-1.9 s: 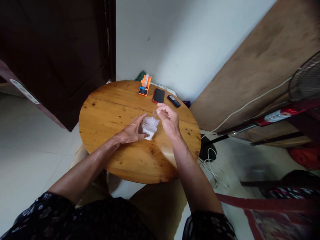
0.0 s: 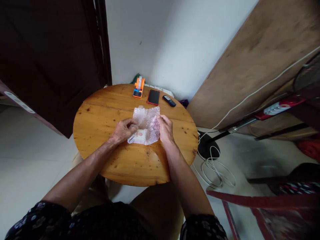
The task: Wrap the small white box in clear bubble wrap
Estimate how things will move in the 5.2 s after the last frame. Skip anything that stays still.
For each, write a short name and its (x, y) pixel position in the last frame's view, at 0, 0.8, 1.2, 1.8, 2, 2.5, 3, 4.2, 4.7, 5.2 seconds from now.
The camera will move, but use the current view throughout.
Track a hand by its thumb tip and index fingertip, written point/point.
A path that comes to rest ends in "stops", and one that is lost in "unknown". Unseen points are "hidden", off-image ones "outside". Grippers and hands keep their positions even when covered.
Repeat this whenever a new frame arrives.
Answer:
small white box with red logo: (141, 135) (141, 133) (141, 133) (141, 132) (161, 119) (170, 123) (170, 123) (170, 124) (154, 118) (141, 126)
clear bubble wrap sheet: (146, 126) (139, 127) (141, 130) (137, 135) (139, 133) (136, 132) (139, 131) stops
left hand: (138, 127)/(136, 125) (129, 119)/(129, 112) (129, 116)/(133, 120) (138, 139)/(143, 124) (143, 145)/(144, 126) (143, 146)/(145, 126) (133, 132)/(132, 121) (130, 129)/(131, 125) stops
right hand: (157, 116)/(156, 120) (153, 118)/(151, 118) (147, 143)/(142, 147) (142, 138)/(139, 129) (159, 124)/(160, 118) (155, 122)/(151, 116) (149, 127)/(147, 121) (170, 123)/(174, 116) (156, 121)/(159, 110) (145, 132)/(142, 118)

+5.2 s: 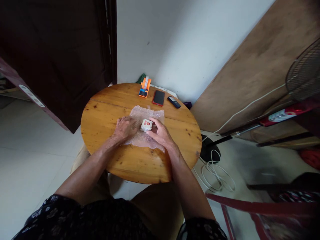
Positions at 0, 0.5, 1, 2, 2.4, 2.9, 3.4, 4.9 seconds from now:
clear bubble wrap sheet: (146, 128) (146, 128) (146, 128) (149, 121) (150, 123) (151, 121) (151, 122) (157, 122)
left hand: (135, 128)/(137, 126) (136, 127)/(136, 127) (135, 145)/(139, 129) (144, 122)/(141, 122) (144, 123)/(141, 124) (145, 123)/(144, 121) (137, 123)/(138, 120) (146, 129)/(149, 132)
right hand: (149, 131)/(148, 118) (150, 133)/(147, 120) (149, 131)/(148, 118) (155, 122)/(155, 118) (155, 123)/(155, 119) (149, 127)/(148, 125) (147, 129)/(144, 123) (154, 126)/(150, 120)

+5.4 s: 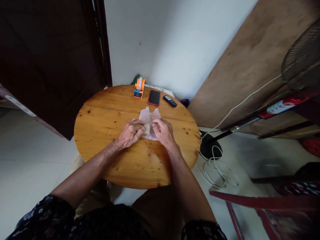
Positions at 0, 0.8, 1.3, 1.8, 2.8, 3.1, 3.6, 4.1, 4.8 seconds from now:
clear bubble wrap sheet: (150, 125) (151, 124) (150, 124) (149, 123) (146, 122) (146, 122) (146, 123) (146, 122) (146, 119)
left hand: (144, 129)/(146, 132) (144, 132)/(149, 130) (144, 132)/(150, 130) (145, 132)/(149, 132) (147, 126)/(145, 127) (144, 128)/(145, 129) (145, 130)/(150, 125) stops
right hand: (154, 124)/(151, 123) (155, 125)/(159, 117) (152, 127)/(153, 124) unknown

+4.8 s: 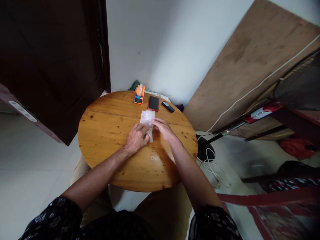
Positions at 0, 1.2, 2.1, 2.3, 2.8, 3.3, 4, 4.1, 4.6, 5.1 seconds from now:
clear bubble wrap sheet: (147, 124) (147, 134) (147, 132) (146, 132) (145, 135) stops
left hand: (146, 134)/(150, 130) (144, 135)/(146, 132) (148, 133)/(145, 122) (147, 131)/(145, 123) (147, 129)/(144, 126) (143, 133)/(141, 122) (142, 132)/(143, 125) (142, 132)/(144, 126) (143, 132)/(143, 126) (143, 131)/(145, 129)
right hand: (151, 121)/(151, 124) (147, 142)/(147, 135) (149, 126)/(149, 126) (149, 123)/(148, 126) (147, 126)/(146, 129) (147, 126)/(146, 128) (148, 129)/(146, 132) (148, 129)/(146, 132) (147, 132)/(145, 134) (149, 129)/(147, 131)

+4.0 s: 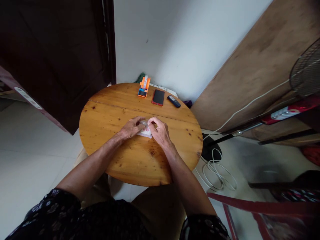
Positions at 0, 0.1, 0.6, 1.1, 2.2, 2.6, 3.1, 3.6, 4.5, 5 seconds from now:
left hand: (144, 126)/(146, 119) (144, 126)/(146, 120) (144, 126)/(146, 120) (144, 125)/(147, 123) (147, 125)/(146, 120) (146, 125)/(147, 118) (146, 124)/(148, 122) (138, 121)/(143, 119) (139, 122)/(142, 121) (135, 119)/(136, 118)
right hand: (150, 123)/(148, 126) (150, 123)/(148, 126) (149, 126)/(147, 128) (151, 123)/(149, 125) (152, 126)/(148, 127) (151, 128)/(146, 129) (154, 124)/(150, 126) (153, 124)/(149, 123) (150, 127)/(147, 129) (171, 116)/(168, 118)

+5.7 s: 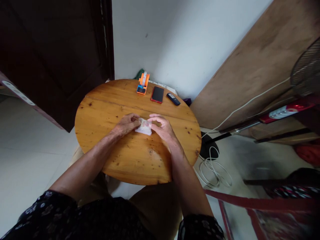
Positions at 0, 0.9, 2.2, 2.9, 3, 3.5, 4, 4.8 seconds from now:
small white box with red logo: (144, 127) (149, 130) (147, 137) (146, 138) (145, 137) (144, 135) (144, 129) (146, 129)
clear bubble wrap sheet: (144, 127) (150, 129) (150, 129) (146, 131) (146, 129) (149, 125) (146, 120) (144, 124)
left hand: (141, 123)/(141, 119) (148, 134)/(148, 116) (149, 138)/(150, 129) (143, 127)/(149, 117) (141, 123)/(146, 115) (146, 125)/(141, 118) (129, 116)/(129, 118) (136, 111)/(136, 116)
right hand: (149, 124)/(147, 122) (159, 113)/(158, 116) (157, 116)/(161, 111) (147, 120)/(148, 118) (153, 116)/(153, 118) (158, 114)/(157, 117) (164, 117)/(166, 115) (149, 137)/(145, 136)

